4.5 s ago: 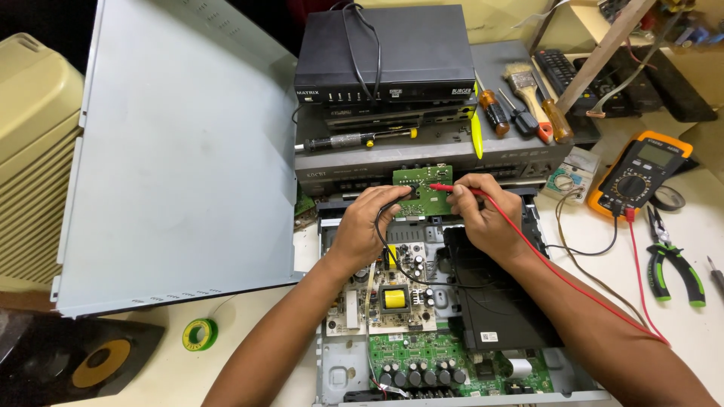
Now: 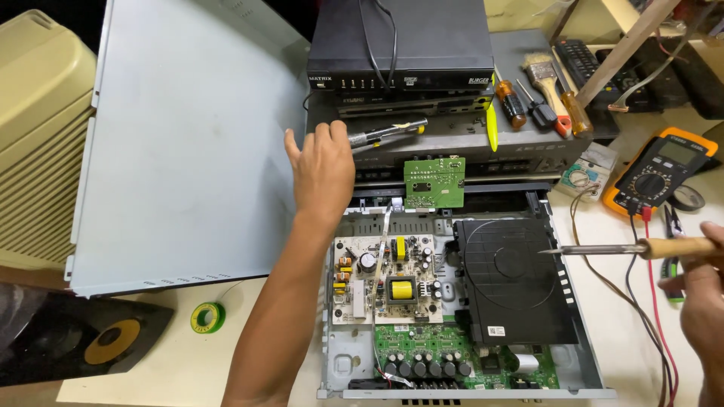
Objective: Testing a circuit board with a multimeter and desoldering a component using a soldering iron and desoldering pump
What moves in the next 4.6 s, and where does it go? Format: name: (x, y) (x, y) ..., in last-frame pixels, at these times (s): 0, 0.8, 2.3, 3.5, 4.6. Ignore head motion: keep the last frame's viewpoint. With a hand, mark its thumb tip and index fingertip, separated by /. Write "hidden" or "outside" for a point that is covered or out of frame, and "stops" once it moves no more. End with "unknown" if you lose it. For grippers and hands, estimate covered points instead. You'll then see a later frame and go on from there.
black and yellow desoldering pump: (371, 137) (329, 150) (333, 152) (335, 160) (352, 138)
wooden-handled soldering iron: (654, 249) (552, 172) (689, 191) (552, 204) (557, 203)
left hand: (327, 148)/(339, 142) (341, 147)/(277, 80) (341, 155)/(331, 129) (350, 169)/(318, 83) (353, 153)/(310, 92)
right hand: (705, 253)/(705, 223) (584, 150)/(595, 150) outside/(715, 182) (584, 185)/(582, 179) (594, 185)/(595, 180)

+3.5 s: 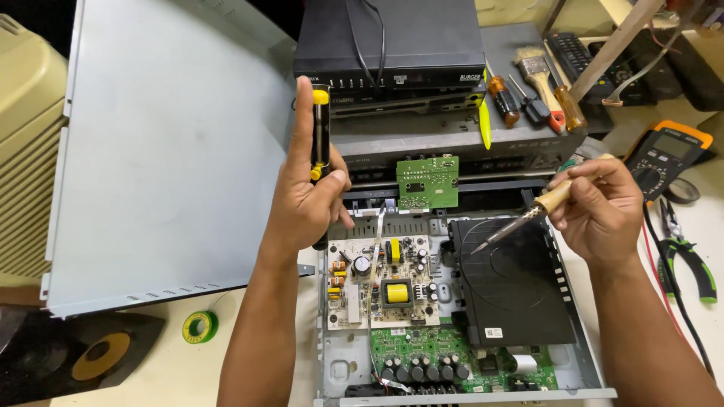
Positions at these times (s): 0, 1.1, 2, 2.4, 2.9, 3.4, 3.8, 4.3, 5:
black and yellow desoldering pump: (320, 165) (337, 142) (355, 173) (361, 179) (366, 183) (364, 184) (357, 180) (354, 178) (348, 171)
wooden-handled soldering iron: (546, 202) (551, 201) (513, 181) (509, 182) (504, 185) stops
left hand: (336, 174)/(298, 86) (338, 159)/(291, 95) (383, 176)/(371, 169) (390, 182)/(384, 171) (395, 187)/(385, 174) (393, 185)/(380, 173) (383, 181)/(374, 176) (379, 181)/(376, 170) (369, 179)/(366, 166)
right hand: (578, 182)/(576, 175) (588, 182)/(589, 177) (536, 187)/(549, 177) (532, 191)/(545, 183) (527, 195)/(537, 188) stops

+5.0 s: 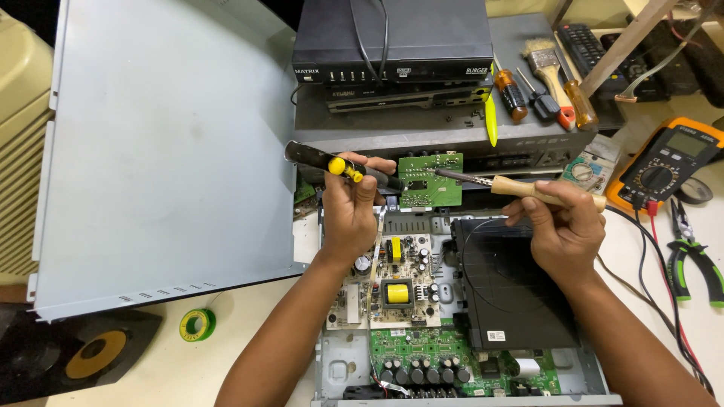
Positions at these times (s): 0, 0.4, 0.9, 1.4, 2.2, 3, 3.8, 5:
black and yellow desoldering pump: (347, 168) (340, 164) (339, 165) (353, 167) (385, 173) (329, 143) (318, 145) (331, 142)
wooden-handled soldering iron: (507, 187) (507, 186) (505, 188) (510, 189) (520, 188) (552, 218) (559, 199) (543, 192)
left hand: (369, 177)/(367, 163) (352, 172)/(361, 159) (349, 170)/(358, 158) (371, 174)/(372, 159) (406, 182)/(404, 161) (334, 151)/(344, 137) (346, 152)/(229, 100) (343, 150)/(338, 128)
right hand: (529, 198)/(541, 192) (528, 199)/(540, 191) (529, 200)/(539, 192) (534, 201)/(547, 192) (543, 202)/(556, 194) (587, 184)/(598, 178) (600, 172)/(595, 168) (592, 180)/(590, 178)

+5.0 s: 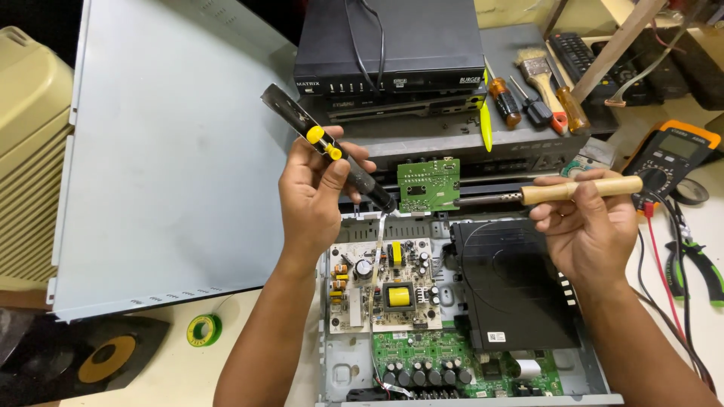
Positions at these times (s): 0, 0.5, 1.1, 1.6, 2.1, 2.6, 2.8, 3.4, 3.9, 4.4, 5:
black and yellow desoldering pump: (331, 150) (333, 164) (350, 180) (351, 180) (352, 178) (374, 175) (380, 178) (396, 190) (385, 171) (325, 148) (321, 144)
wooden-handled soldering iron: (537, 194) (508, 192) (503, 190) (499, 195) (500, 195) (528, 187) (527, 187) (527, 190) (527, 190) (527, 191) (520, 194)
left hand: (342, 157)/(338, 137) (332, 163)/(340, 156) (366, 187)/(367, 169) (368, 188)/(369, 170) (372, 185)/(370, 168) (391, 183)/(393, 166) (399, 184)/(400, 167) (413, 196)/(413, 172) (404, 175)/(409, 161) (353, 154)/(250, 102) (341, 157)/(309, 126)
right hand: (584, 182)/(582, 180) (544, 198)/(541, 191) (536, 200)/(538, 189) (532, 210)/(537, 194) (534, 210)/(538, 194) (569, 193)/(568, 187) (567, 192)/(566, 188) (567, 195)/(566, 190) (568, 196)/(565, 190) (569, 196)/(567, 191) (559, 200)/(558, 192)

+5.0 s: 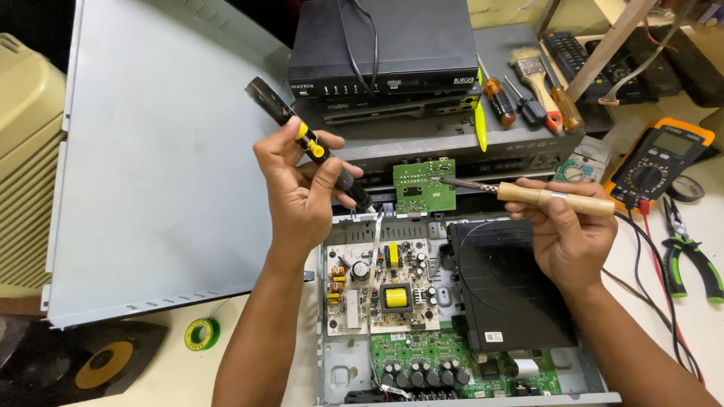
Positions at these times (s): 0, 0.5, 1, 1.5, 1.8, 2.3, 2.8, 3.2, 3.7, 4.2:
black and yellow desoldering pump: (313, 147) (338, 174) (369, 198) (363, 198) (362, 197) (363, 197) (363, 197) (361, 194) (366, 183) (396, 210)
wooden-handled soldering iron: (514, 193) (501, 196) (497, 196) (495, 197) (495, 197) (495, 198) (494, 197) (493, 200) (523, 187) (521, 190)
left hand: (334, 160)/(300, 129) (365, 180)/(309, 134) (392, 205)/(363, 162) (387, 203)/(358, 161) (382, 206)/(358, 161) (380, 205)/(366, 162) (382, 203)/(373, 168) (380, 202)/(376, 173) (384, 188)/(387, 171) (399, 211)/(414, 184)
right hand: (553, 199)/(552, 191) (534, 208)/(539, 193) (532, 210)/(537, 194) (530, 212)/(537, 196) (528, 215)/(535, 197) (528, 215)/(534, 197) (528, 217)/(535, 198) (525, 219)/(534, 201) (560, 197)/(565, 189) (560, 201)/(562, 190)

